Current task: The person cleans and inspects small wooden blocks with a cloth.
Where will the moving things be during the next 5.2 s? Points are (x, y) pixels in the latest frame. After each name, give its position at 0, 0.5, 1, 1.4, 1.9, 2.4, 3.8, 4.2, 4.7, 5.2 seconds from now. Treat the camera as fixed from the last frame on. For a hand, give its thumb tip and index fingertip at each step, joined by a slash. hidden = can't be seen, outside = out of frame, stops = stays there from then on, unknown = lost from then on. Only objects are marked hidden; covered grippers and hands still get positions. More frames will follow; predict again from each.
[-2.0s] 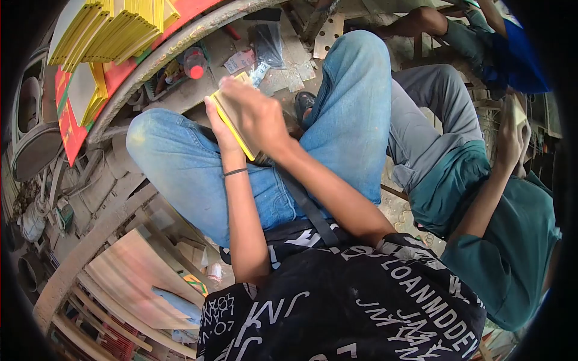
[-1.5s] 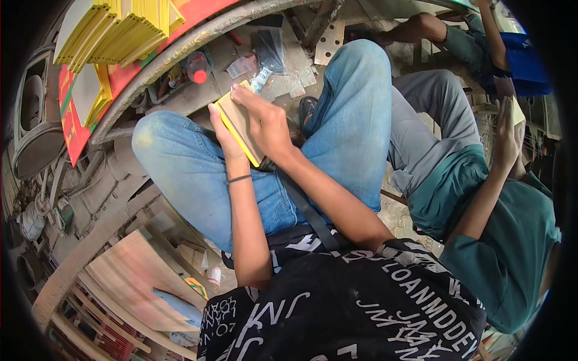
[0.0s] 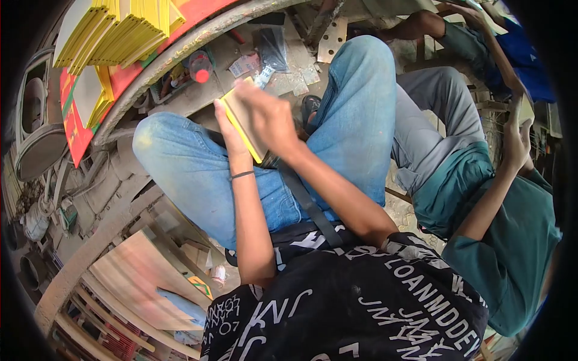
right hand: (255, 102)/(241, 90) (257, 99)/(244, 85) (264, 97)/(252, 81) (260, 90)/(248, 80) (255, 96)/(242, 83) (259, 99)/(249, 84) (253, 95)/(239, 83) (253, 102)/(237, 88) (255, 99)/(242, 86) (261, 93)/(250, 81)

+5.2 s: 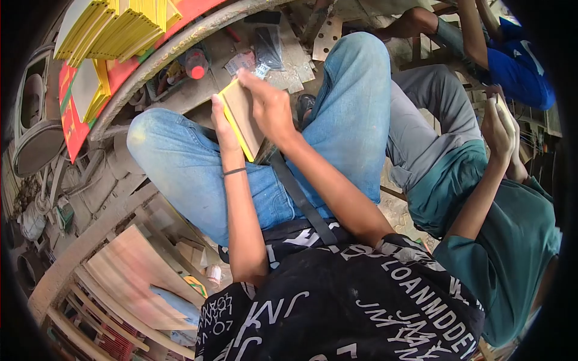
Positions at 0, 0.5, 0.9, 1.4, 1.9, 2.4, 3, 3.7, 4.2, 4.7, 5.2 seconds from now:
sandpaper piece with blue-and-white printed back: (244, 76) (246, 75) (241, 80) (269, 69) (263, 76) (255, 70) (267, 74) (268, 79) (268, 82) (271, 80) (273, 79)
left hand: (208, 98)/(234, 82) (212, 97)/(235, 83) (207, 97)/(232, 80) (183, 107)/(228, 74) (189, 101)/(227, 76) (204, 96)/(235, 79) (195, 96)/(234, 76) (206, 92)/(241, 77) (215, 93)/(246, 77) (224, 91)/(252, 81) (211, 95)/(249, 82)
right hand: (254, 88)/(244, 75) (256, 87)/(244, 71) (259, 88)/(246, 73) (276, 63)/(271, 48) (261, 80)/(253, 62) (258, 89)/(244, 70) (265, 75)/(258, 59) (257, 77)/(263, 79) (258, 77)/(267, 83) (264, 77)/(271, 82) (269, 64)/(271, 69)

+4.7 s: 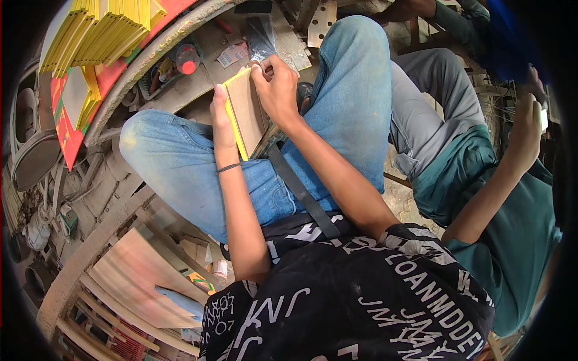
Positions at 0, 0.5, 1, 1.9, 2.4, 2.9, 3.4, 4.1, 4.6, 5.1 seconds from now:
small wooden board with yellow edges: (245, 112) (239, 114) (237, 113) (241, 111) (232, 112) (235, 112) (241, 112) stops
sandpaper piece with blue-and-white printed back: (264, 69) (265, 69) (258, 67) (264, 81) (262, 72) (255, 64) (254, 66) (252, 68) (238, 76) (252, 69)
left hand: (214, 85)/(244, 72) (200, 90)/(241, 73) (199, 90)/(237, 72) (223, 85)/(244, 77) (183, 93)/(225, 70) (193, 89)/(234, 68) (209, 86)/(238, 70) (208, 88)/(237, 73) (210, 86)/(236, 80) (212, 85)/(240, 80)
right hand: (256, 67)/(264, 72) (260, 53)/(262, 58) (248, 63)/(252, 61) (255, 62)/(256, 62) (252, 56)/(252, 48) (251, 62)/(249, 61) (252, 65)/(250, 62) (248, 66)/(246, 63) (236, 77)/(235, 72) (247, 67)/(245, 64)

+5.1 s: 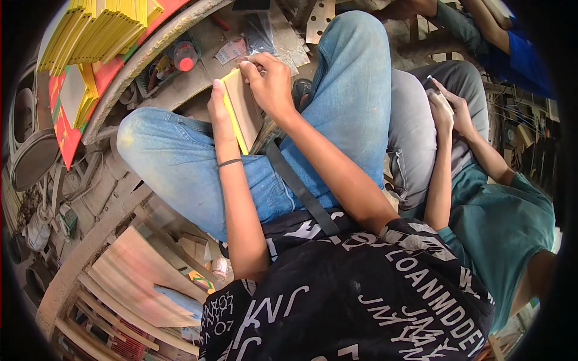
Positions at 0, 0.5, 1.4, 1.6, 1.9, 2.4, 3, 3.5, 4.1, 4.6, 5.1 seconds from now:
small wooden board with yellow edges: (242, 109) (241, 110) (231, 103) (215, 104) (204, 104) (226, 86) (234, 89) (217, 81) (208, 75) (290, 11) (290, 21)
sandpaper piece with blue-and-white printed back: (250, 65) (228, 76) (251, 78) (247, 72) (253, 78) (271, 51) (273, 48) (284, 44) (266, 67) (335, 33) (315, 45)
left hand: (210, 82)/(238, 77) (208, 82)/(232, 72) (186, 91)/(219, 70) (166, 111)/(191, 76) (156, 125)/(172, 83) (173, 111)/(191, 77) (208, 99)/(216, 73) (192, 93)/(198, 73) (195, 88)/(199, 70) (285, 19)/(285, 5) (287, 21)/(291, 13)
right hand: (244, 63)/(242, 60) (231, 73)/(227, 71) (247, 55)/(242, 51) (247, 66)/(248, 59) (238, 88)/(251, 86) (254, 47)/(252, 47) (255, 50)/(258, 41) (275, 49)/(278, 31) (262, 83)/(261, 60) (347, 56)/(338, 37) (330, 69)/(311, 44)

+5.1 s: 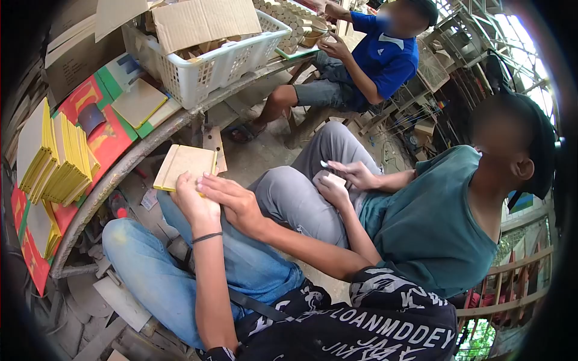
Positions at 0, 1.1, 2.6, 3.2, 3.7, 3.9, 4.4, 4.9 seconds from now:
small wooden board with yellow edges: (187, 170) (173, 182) (161, 184) (153, 193) (149, 199) stops
sandpaper piece with blue-and-white printed back: (205, 187) (191, 185) (207, 165) (229, 164) (192, 188) (196, 177) (181, 196) (186, 182)
left hand: (185, 172)/(186, 162) (165, 184)/(166, 168) (149, 190)/(129, 170) (139, 200)/(124, 184) (141, 200)/(121, 183) (143, 202)/(120, 185) (145, 205)/(126, 190) (142, 203)/(123, 191)
right hand: (221, 200)/(202, 188) (222, 201)/(192, 188) (218, 171)/(207, 161) (238, 158)/(235, 141) (201, 199)/(183, 187) (201, 192)/(187, 179) (192, 216)/(173, 210) (197, 204)/(177, 195)

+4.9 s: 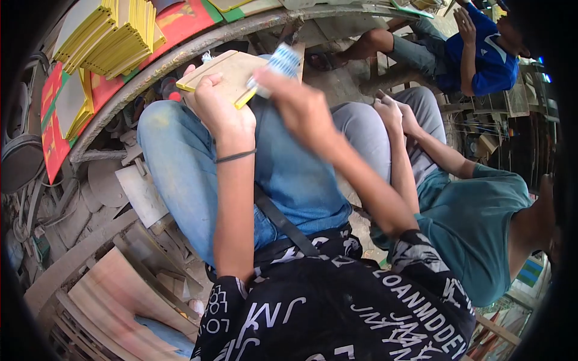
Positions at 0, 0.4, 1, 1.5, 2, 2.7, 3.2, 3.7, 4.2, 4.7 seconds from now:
sandpaper piece with blue-and-white printed back: (275, 69) (262, 86) (263, 86) (290, 62) (257, 88) (281, 68) (261, 78) (305, 54) (296, 53) (296, 53)
left hand: (213, 78)/(191, 64) (219, 81)/(198, 65) (216, 80)/(194, 66) (218, 82)/(194, 68) (218, 81)/(194, 69) (219, 84)/(196, 72) (218, 81)/(193, 69) (219, 83)/(198, 68) (222, 82)/(198, 68) (226, 84)/(202, 66)
right hand: (278, 98)/(262, 79) (269, 115)/(241, 100) (272, 117)/(245, 99) (291, 87)/(273, 68) (270, 116)/(240, 99) (284, 92)/(266, 75) (271, 105)/(249, 89) (301, 76)/(291, 57) (300, 74)/(284, 53) (297, 72)/(286, 55)

